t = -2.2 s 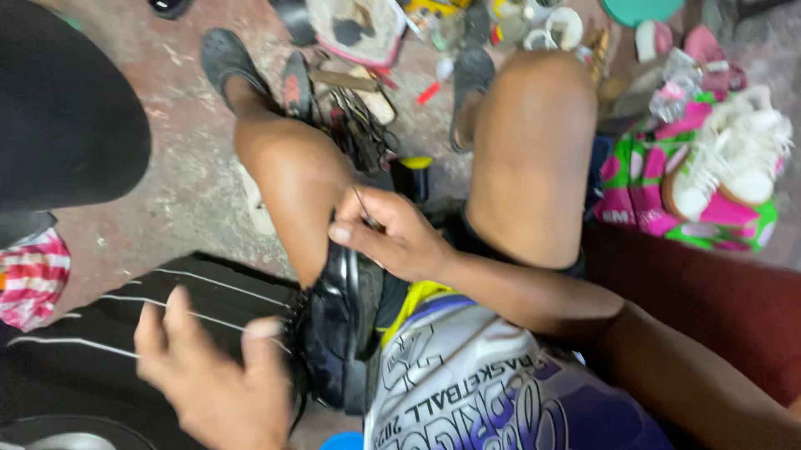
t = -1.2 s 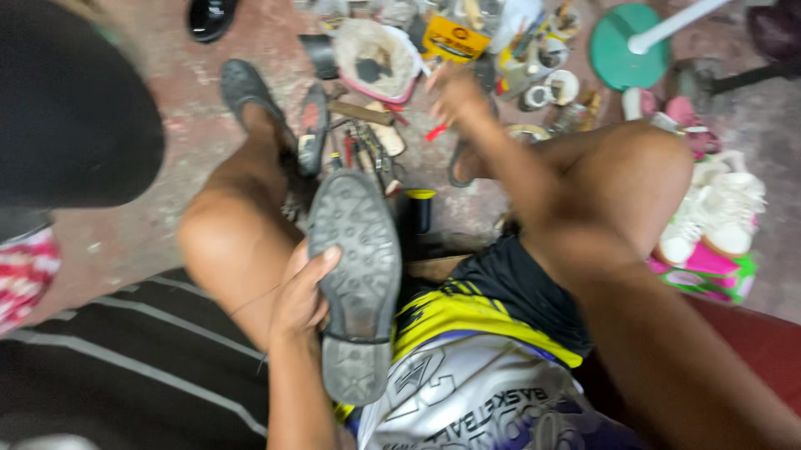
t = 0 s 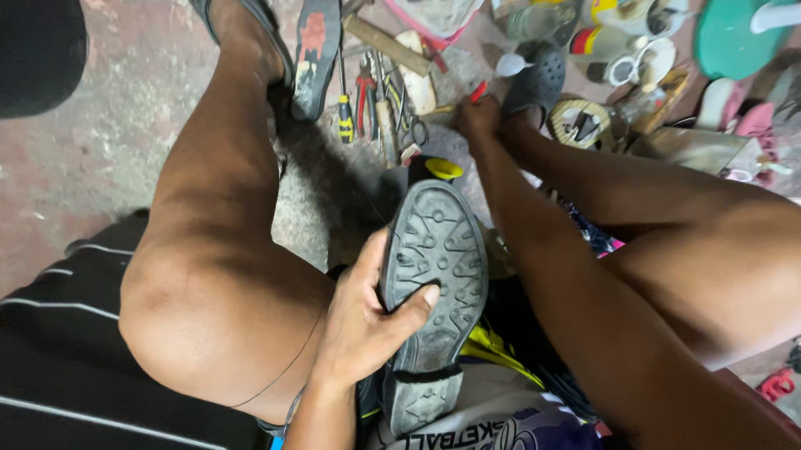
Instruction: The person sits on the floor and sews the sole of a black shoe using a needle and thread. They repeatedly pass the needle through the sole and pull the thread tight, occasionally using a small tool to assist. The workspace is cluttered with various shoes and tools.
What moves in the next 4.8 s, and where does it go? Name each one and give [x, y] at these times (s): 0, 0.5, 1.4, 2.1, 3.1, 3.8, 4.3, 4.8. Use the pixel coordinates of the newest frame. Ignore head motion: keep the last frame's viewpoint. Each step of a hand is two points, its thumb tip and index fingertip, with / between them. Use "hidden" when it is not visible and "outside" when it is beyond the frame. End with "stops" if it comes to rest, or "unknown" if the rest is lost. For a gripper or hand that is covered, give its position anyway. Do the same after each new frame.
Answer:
black leather shoe: [432, 300] [452, 338] [454, 320] [461, 304] [444, 224] [446, 212] [432, 242] [536, 287]
red lighter: [478, 93] [488, 66] [634, 329] outside hidden hidden hidden [768, 151]
black sewing thread: [285, 369] [292, 411] outside [346, 433] hidden hidden hidden hidden
left hand: [433, 291]/[418, 224] [466, 321]/[430, 252] [471, 320]/[415, 270] [477, 316]/[417, 263] [479, 239]/[411, 162] [469, 235]/[400, 155] [466, 260]/[403, 177] [555, 288]/[516, 201]
right hand: [459, 83]/[459, 98] [473, 82]/[478, 62] [629, 376]/[588, 330] outside unknown

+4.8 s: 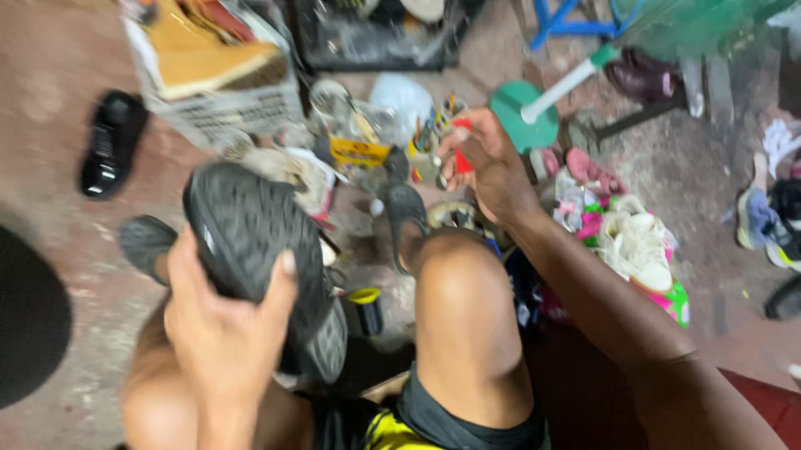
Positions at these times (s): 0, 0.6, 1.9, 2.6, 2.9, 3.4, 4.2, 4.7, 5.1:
black leather shoe: [265, 262] [212, 200] [198, 178] [209, 181] [214, 183] [212, 182] [216, 185] [219, 185] [224, 184]
red lighter: [462, 148] [306, 183] [271, 201] [274, 204] [275, 208] [272, 207] [274, 210] [279, 209] [282, 210]
black sewing thread: hidden hidden [161, 168] [176, 174] [181, 174] [177, 176] [182, 179] [185, 181] [192, 180]
left hand: [285, 261]/[199, 220] [237, 202]/[125, 149] [243, 198]/[132, 150] [262, 204]/[146, 158] [271, 210]/[154, 158] [271, 205]/[152, 162] [273, 210]/[154, 158] [277, 208]/[164, 160] [279, 210]/[172, 165]
right hand: [459, 141]/[456, 133] [301, 156]/[284, 193] [258, 172]/[285, 216] [272, 181]/[287, 221] [271, 183]/[290, 224] [271, 183]/[288, 221] [274, 182]/[285, 219] stops

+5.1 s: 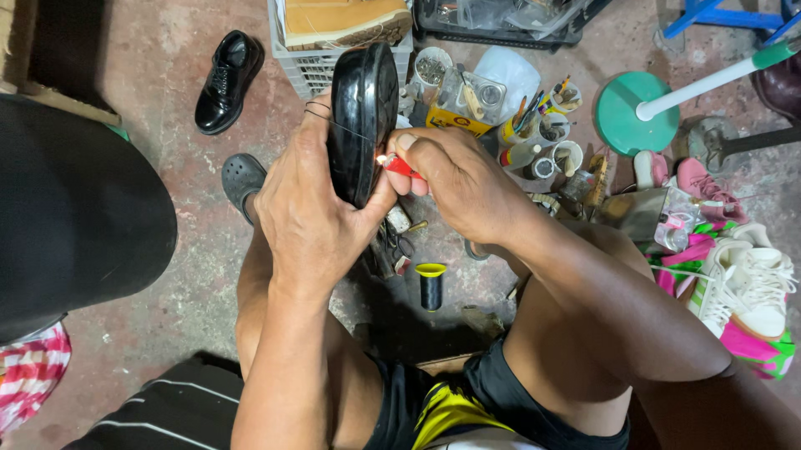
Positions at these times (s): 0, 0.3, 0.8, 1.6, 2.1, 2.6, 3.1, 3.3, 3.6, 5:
black leather shoe: [362, 130] [362, 134] [360, 163] [363, 144] [366, 185] [369, 190] [298, 154] [284, 154] [286, 157] [297, 216]
red lighter: [403, 166] [418, 160] [406, 222] [399, 239] [440, 236] [473, 144] [503, 87] hidden hidden [501, 114]
black sewing thread: [335, 121] [308, 108] [302, 110] [292, 114] hidden hidden hidden hidden hidden hidden
left hand: [400, 166]/[327, 101] [386, 168]/[319, 100] [373, 179]/[327, 114] [376, 189]/[313, 105] [369, 196]/[336, 125] [375, 189]/[342, 122] [312, 166]/[257, 109] [295, 177]/[241, 115] [286, 194]/[224, 122] [282, 239]/[257, 171]
right hand: [408, 141]/[397, 173] [423, 132]/[404, 174] [403, 231]/[357, 140] [395, 233]/[340, 159] [395, 205]/[376, 190] [399, 130]/[426, 134] [442, 98]/[460, 103] unknown

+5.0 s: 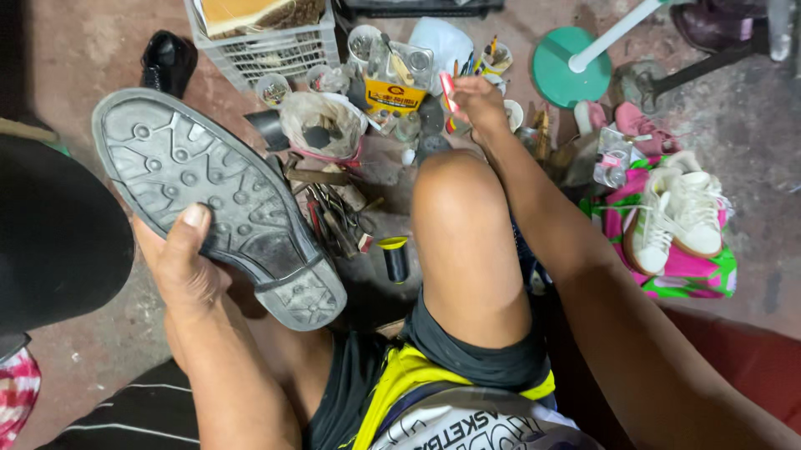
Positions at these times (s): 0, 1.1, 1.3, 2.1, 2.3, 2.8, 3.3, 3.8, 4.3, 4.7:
black leather shoe: [219, 200] [346, 190] [347, 225] [377, 262] [408, 320] [450, 341] [377, 326] [369, 320] [399, 308] [400, 270]
red lighter: [448, 93] [384, 83] stops
black sewing thread: hidden [246, 129] [267, 149] [454, 194] [498, 204] [603, 229] [511, 159] [537, 170] [538, 195] [532, 179]
left hand: [200, 222]/[174, 160] [357, 187]/[242, 67] [367, 193]/[271, 83] [390, 289]/[369, 187] [425, 328]/[410, 234] [454, 372]/[479, 283] [373, 334]/[397, 237] [367, 325]/[379, 231] [408, 315]/[403, 229] [413, 300]/[386, 217]
right hand: [453, 95]/[455, 85] [356, 99]/[339, 60] [324, 167]/[316, 143] [397, 134]/[368, 128] [480, 114]/[437, 112] [491, 115]/[460, 103] [641, 117]/[648, 102] [656, 113]/[652, 145] outside outside

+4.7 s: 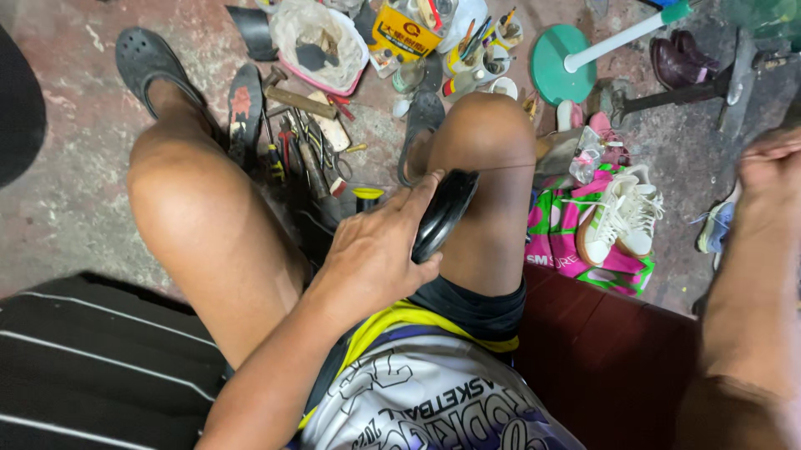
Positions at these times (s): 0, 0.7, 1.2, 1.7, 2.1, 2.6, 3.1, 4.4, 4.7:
black leather shoe: [432, 228] [402, 236] [426, 252] [459, 237] [543, 241] [454, 272] [400, 264] [193, 113] [223, 158]
stitching awl: [355, 148] [355, 148] [355, 148] [355, 148] [355, 148] [355, 148] [355, 148] [359, 154] [361, 167]
black sewing thread: [513, 166] [508, 206] [524, 222] [534, 221] [545, 220] [561, 218] stops
left hand: [436, 261]/[431, 169] [422, 238]/[392, 140] [436, 253]/[421, 151] [363, 190]/[370, 167] [264, 185]/[255, 187] [402, 201]/[376, 113] [389, 236]/[408, 179] [37, 122]/[236, 82] unknown
right hand: outside/[791, 135] [613, 200]/[596, 248] [570, 124]/[537, 83] [567, 156]/[513, 150] [698, 149]/[617, 137] [540, 169]/[464, 169] [404, 180]/[392, 166] [364, 161]/[360, 145] [360, 166]/[358, 153]

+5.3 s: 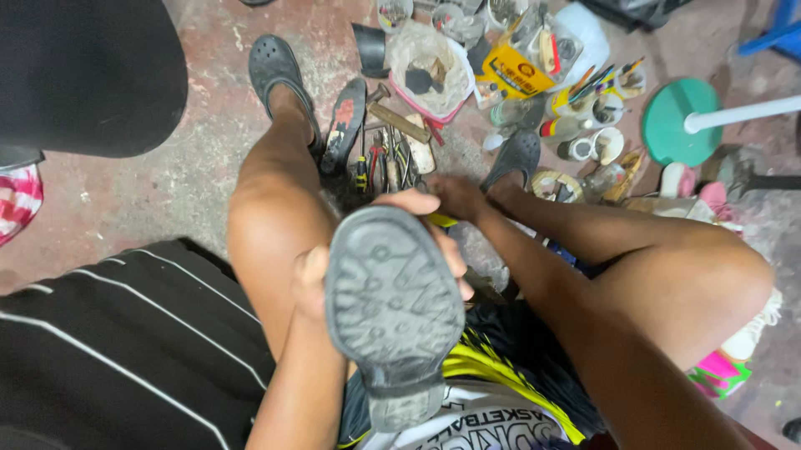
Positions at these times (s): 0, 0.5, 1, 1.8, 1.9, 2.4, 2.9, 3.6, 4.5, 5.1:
black leather shoe: [394, 312] [416, 371] [433, 371] [463, 348] [464, 352] [468, 344] [479, 320] [481, 278] [523, 296] [537, 310]
stitching awl: hidden hidden [438, 352] [460, 336] [454, 335] [452, 334] [496, 341] [511, 307] [546, 328] hidden
left hand: [314, 252]/[432, 207] [359, 324]/[475, 249] [398, 337]/[484, 249] [438, 304]/[505, 246] [429, 297]/[510, 252] [418, 292]/[506, 250] [489, 312]/[516, 256] [520, 273]/[502, 229] [531, 352]/[537, 240] [546, 354]/[548, 238]
right hand: [433, 193]/[431, 183] [566, 236]/[554, 224] [472, 361]/[446, 342] [510, 366]/[474, 331] [505, 369]/[467, 332] [503, 374]/[466, 333] [543, 359]/[510, 331] [553, 323]/[521, 302] [579, 357]/[553, 325] [575, 342]/[568, 331]

